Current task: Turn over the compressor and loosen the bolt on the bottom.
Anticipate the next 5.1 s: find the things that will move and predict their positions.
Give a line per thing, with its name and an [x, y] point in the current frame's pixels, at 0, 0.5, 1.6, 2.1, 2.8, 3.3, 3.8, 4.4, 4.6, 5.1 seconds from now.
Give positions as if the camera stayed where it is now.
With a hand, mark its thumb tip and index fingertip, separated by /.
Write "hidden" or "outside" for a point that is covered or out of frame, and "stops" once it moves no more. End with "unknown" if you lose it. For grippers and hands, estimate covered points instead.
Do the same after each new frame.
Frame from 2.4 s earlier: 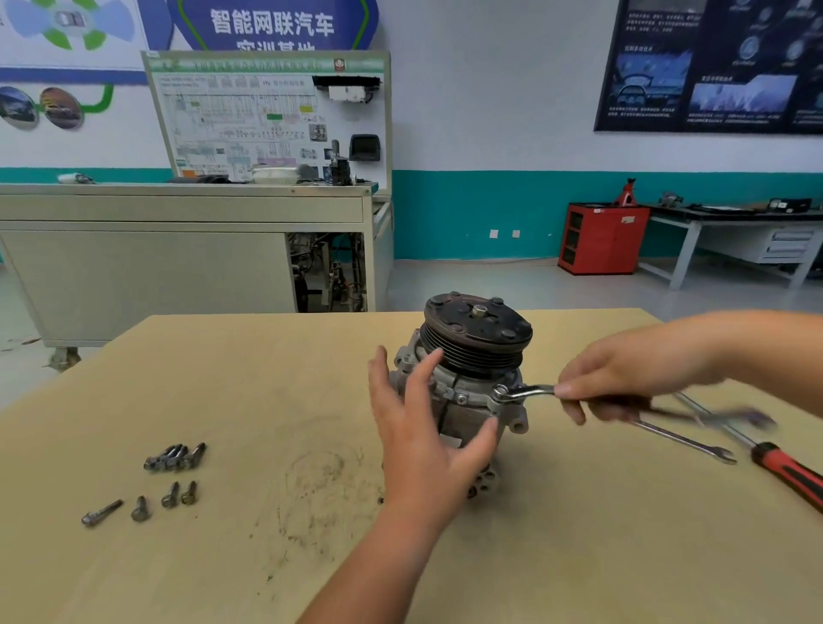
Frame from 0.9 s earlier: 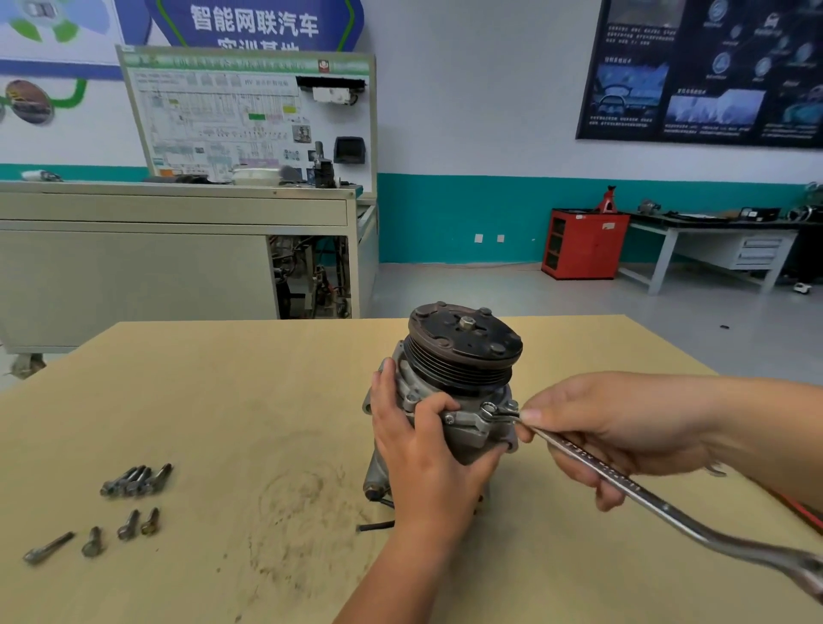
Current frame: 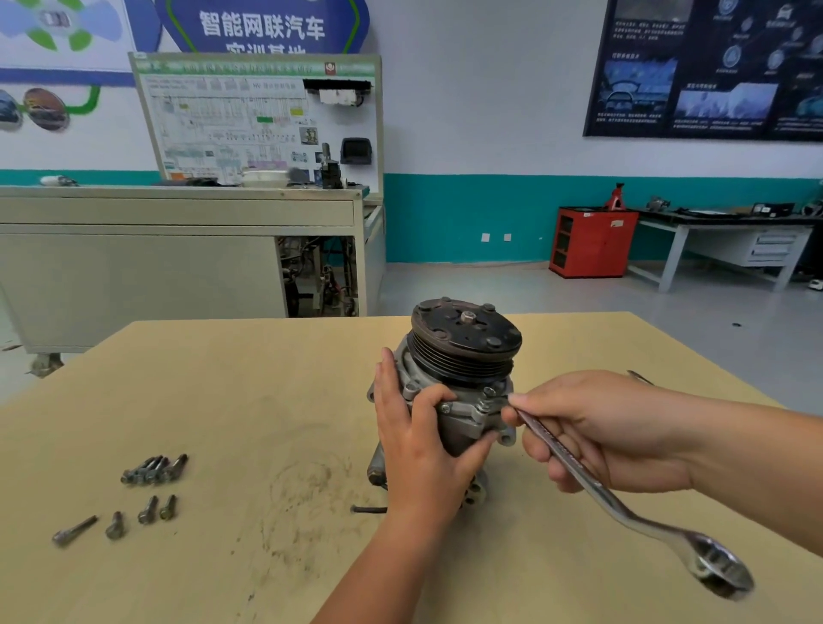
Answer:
long offset ring wrench: [592, 484] [620, 496] [602, 502] [562, 350] [591, 510] [606, 511] [621, 488] [615, 504] [606, 504] [589, 397]
right hand: [501, 396]/[503, 426] [500, 402]/[510, 440] [506, 408]/[512, 444] [519, 372]/[525, 382] [496, 405]/[500, 437] [503, 409]/[508, 442] [507, 416]/[518, 451] [514, 419]/[533, 448] [509, 409]/[511, 441] [525, 396]/[543, 416]

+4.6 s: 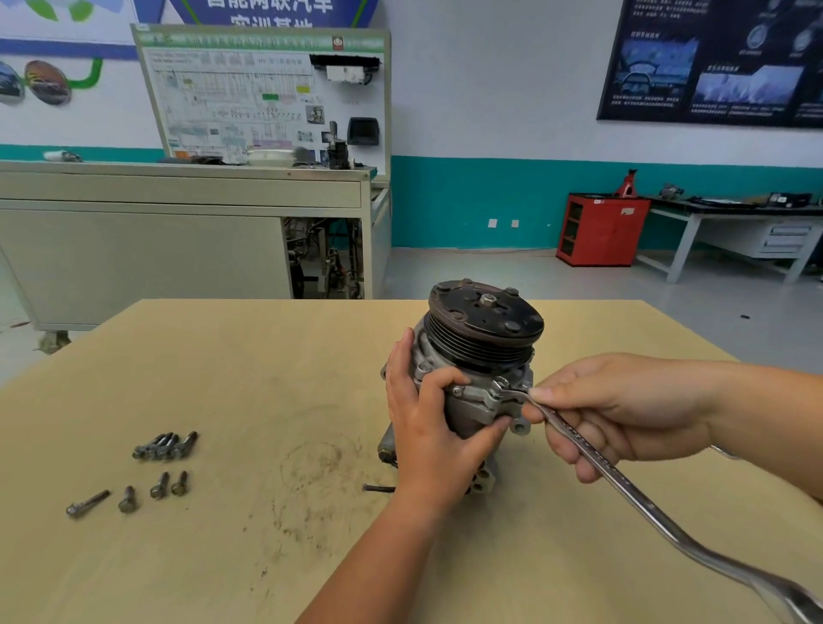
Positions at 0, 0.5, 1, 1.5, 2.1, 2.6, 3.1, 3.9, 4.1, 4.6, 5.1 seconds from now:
long offset ring wrench: [633, 491] [614, 383] [639, 493] [602, 350] [654, 471] [646, 477] [656, 503] [634, 421] [644, 485] [570, 349] [653, 464]
right hand: [532, 393]/[533, 426] [546, 381]/[564, 401] [519, 396]/[543, 431] [550, 356]/[554, 377] [520, 383]/[538, 419] [515, 392]/[538, 427] [556, 396]/[570, 428] [546, 386]/[566, 415] [535, 391]/[557, 426] [522, 372]/[530, 386] [514, 381]/[546, 421]

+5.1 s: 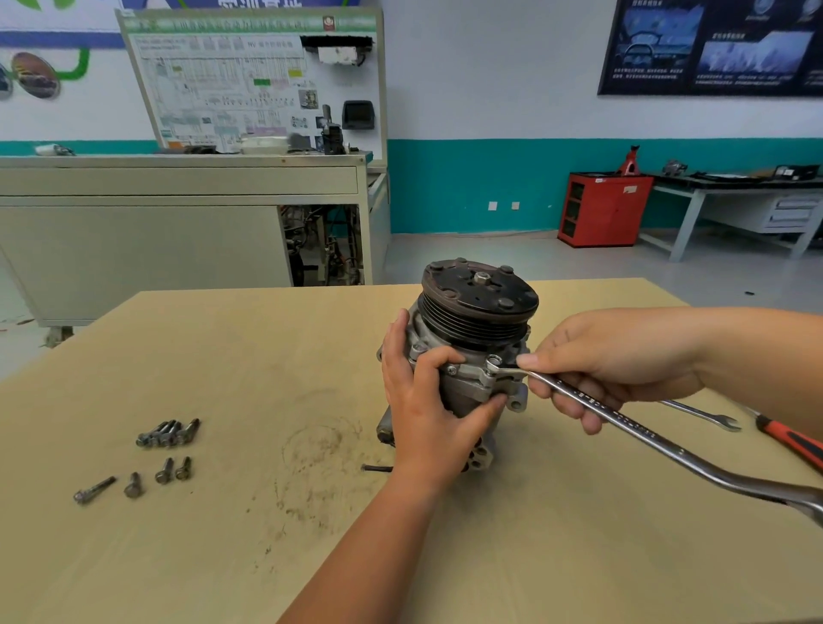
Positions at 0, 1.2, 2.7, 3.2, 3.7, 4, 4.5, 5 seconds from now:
long offset ring wrench: [646, 435] [647, 414] [638, 408] [649, 421] [642, 448] [637, 447] [584, 323] [644, 438]
right hand: [507, 357]/[539, 396] [515, 355]/[537, 388] [554, 370]/[565, 392] [521, 364]/[541, 397] [541, 369]/[558, 399] [514, 358]/[534, 389] [527, 342]/[537, 361] [517, 353]/[536, 385]

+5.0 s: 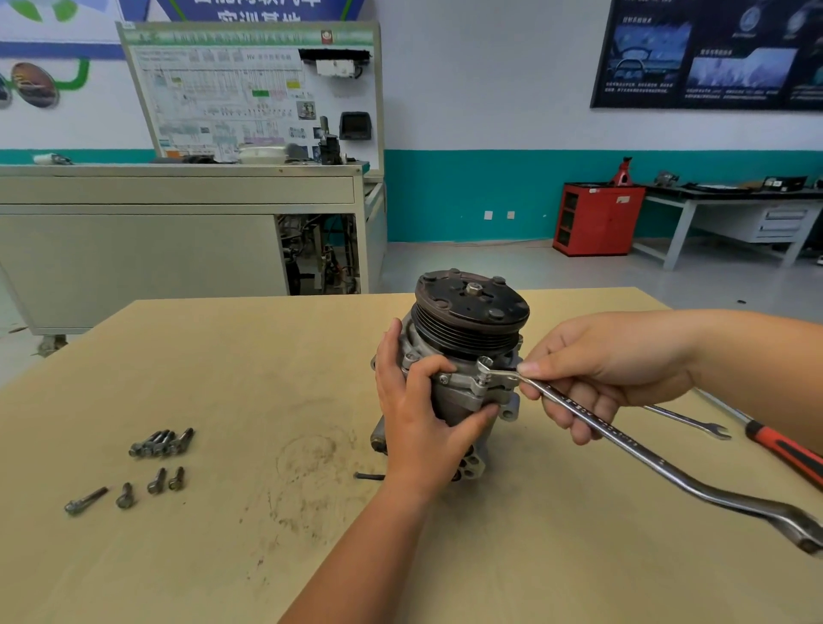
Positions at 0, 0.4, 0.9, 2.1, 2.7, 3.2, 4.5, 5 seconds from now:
long offset ring wrench: [633, 446] [632, 442] [589, 366] [614, 456] [591, 375] [605, 468] [634, 431] [616, 460]
right hand: [509, 363]/[527, 394] [509, 372]/[533, 401] [519, 355]/[524, 384] [512, 376]/[529, 405] [521, 361]/[531, 387] [491, 376]/[509, 409] [491, 366]/[523, 400] [525, 380]/[547, 415]

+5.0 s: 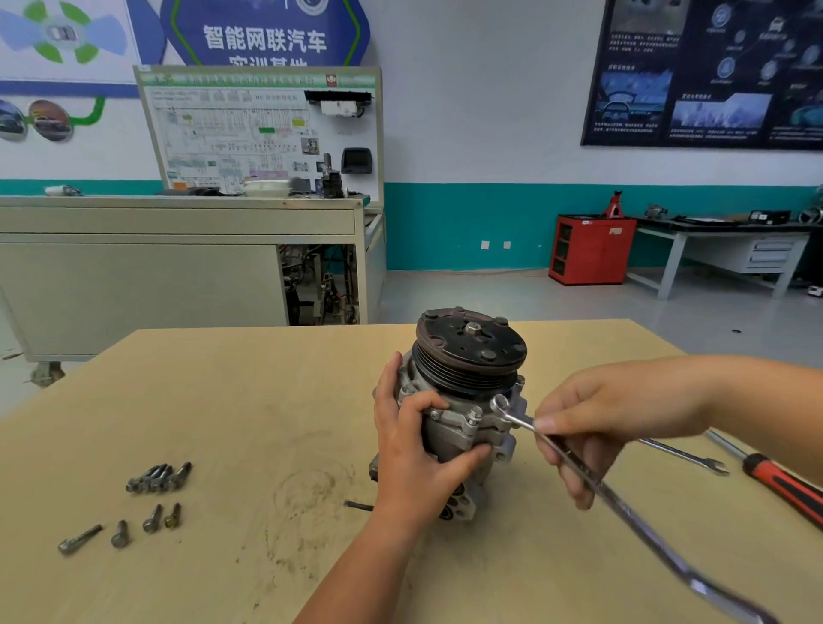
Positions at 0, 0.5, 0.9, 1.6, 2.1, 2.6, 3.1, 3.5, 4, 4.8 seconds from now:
long offset ring wrench: [611, 501] [619, 484] [583, 414] [549, 367] [653, 466] [643, 464] [657, 463] [646, 463] [623, 509] [588, 518]
silver hex bolt: [473, 416] [473, 415] [474, 415] [476, 410] [490, 408] [490, 408] [490, 408] [490, 408] [490, 408] [476, 428]
left hand: [491, 445]/[453, 404] [490, 445]/[452, 399] [490, 445]/[451, 399] [489, 443]/[450, 402] [488, 445]/[452, 403] [484, 428]/[477, 421] [451, 425]/[443, 419] [425, 429]/[409, 412] [426, 431]/[426, 419] [487, 441]/[455, 417]
right hand: [522, 417]/[544, 454] [487, 403]/[510, 439] [514, 397]/[527, 425] [503, 385]/[529, 412] [567, 404]/[582, 439] [592, 427]/[597, 429] [510, 426]/[495, 386] [613, 440]/[610, 428] [534, 450]/[543, 472] [469, 425]/[504, 467]

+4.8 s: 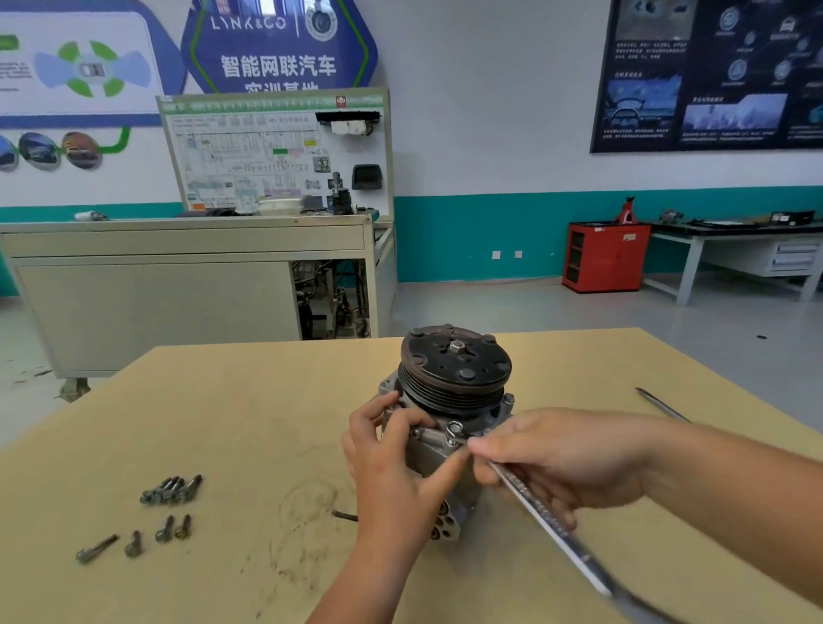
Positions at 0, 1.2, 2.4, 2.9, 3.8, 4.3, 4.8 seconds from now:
long offset ring wrench: [553, 528] [557, 425] [601, 430] [632, 471] [649, 480] stops
left hand: [476, 454]/[444, 429] [477, 445]/[440, 429] [474, 446]/[460, 423] [467, 440]/[456, 445] [463, 433]/[449, 444] [459, 424]/[454, 436] [469, 435]/[446, 433]
right hand: [455, 437]/[486, 479] [480, 415]/[507, 445] [544, 416]/[543, 444] [607, 450]/[600, 452] [446, 419]/[472, 433] [463, 417]/[487, 449] [457, 419]/[463, 441]

